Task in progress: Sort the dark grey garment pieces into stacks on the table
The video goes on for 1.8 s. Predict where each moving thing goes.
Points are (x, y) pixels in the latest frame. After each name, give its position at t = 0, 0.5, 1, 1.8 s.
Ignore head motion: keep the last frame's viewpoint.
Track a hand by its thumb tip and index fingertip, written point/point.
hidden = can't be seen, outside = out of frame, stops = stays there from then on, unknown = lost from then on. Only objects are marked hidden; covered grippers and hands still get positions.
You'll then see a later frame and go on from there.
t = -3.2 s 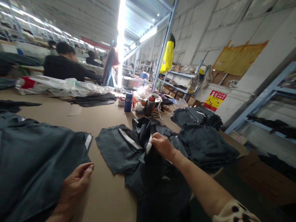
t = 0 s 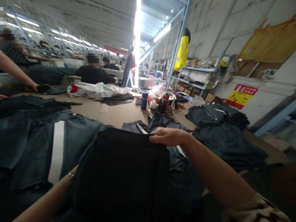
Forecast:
dark grey garment piece with white strip: (123, 175) (152, 145) (224, 144) (224, 144)
dark grey garment piece with white strip: (134, 128) (134, 128) (134, 128) (134, 143)
right hand: (145, 145)/(149, 151) (178, 129)/(180, 133) (219, 113)/(219, 108) (147, 132)/(147, 133)

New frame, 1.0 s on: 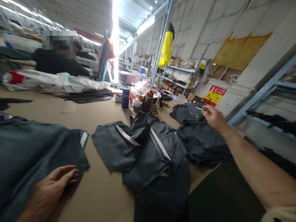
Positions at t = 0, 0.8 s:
dark grey garment piece with white strip: (116, 147) (105, 157)
left hand: (74, 170)/(75, 169) (82, 172)/(79, 168)
right hand: (202, 114)/(202, 109) (127, 136)/(127, 138)

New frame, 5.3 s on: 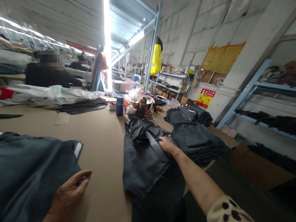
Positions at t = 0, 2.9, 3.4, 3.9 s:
dark grey garment piece with white strip: (146, 162) outside (153, 163) (197, 141)
dark grey garment piece: (142, 129) (142, 129) (142, 129) (149, 131)
right hand: (161, 143)/(158, 142) (79, 182)/(85, 175) unknown

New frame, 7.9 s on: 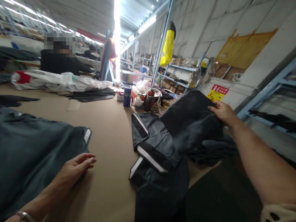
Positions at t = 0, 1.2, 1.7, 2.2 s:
dark grey garment piece: (192, 123) (207, 143) stops
dark grey garment piece with white strip: (158, 153) (112, 126) (98, 161) (86, 155)
left hand: (96, 162)/(96, 158) (99, 148)/(104, 136) (84, 157)/(82, 164) (105, 180)/(110, 176)
right hand: (208, 107)/(210, 104) (123, 142)/(123, 141) (107, 144)/(108, 130) (104, 159)/(104, 155)

